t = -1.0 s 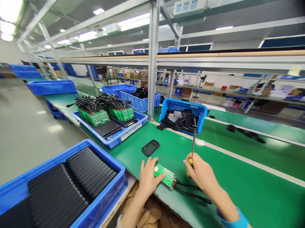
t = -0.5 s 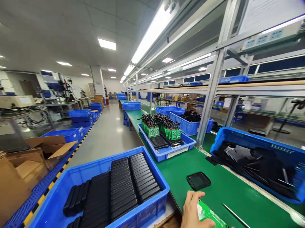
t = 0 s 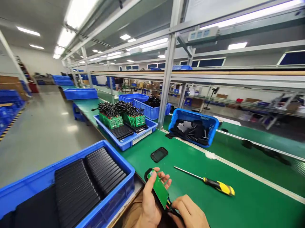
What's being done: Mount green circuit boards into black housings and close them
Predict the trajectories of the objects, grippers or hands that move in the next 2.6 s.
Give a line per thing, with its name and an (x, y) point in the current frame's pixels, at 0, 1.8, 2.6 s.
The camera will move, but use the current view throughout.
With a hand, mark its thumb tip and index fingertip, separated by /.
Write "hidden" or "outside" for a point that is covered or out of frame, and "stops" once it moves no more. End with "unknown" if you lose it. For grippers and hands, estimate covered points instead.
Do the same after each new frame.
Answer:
green circuit board with cables in black housing: (159, 189) (158, 197) (157, 196)
left hand: (155, 172)/(158, 170) (163, 201)/(164, 184) (154, 182)/(161, 177)
right hand: (172, 213)/(171, 212) (166, 220)/outside (176, 224)/(174, 220)

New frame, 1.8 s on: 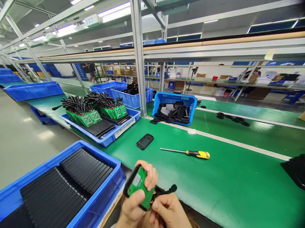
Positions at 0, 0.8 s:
left hand: (139, 194)/(143, 174) (134, 174)/(141, 167)
right hand: (152, 203)/(151, 222) (160, 205)/(159, 201)

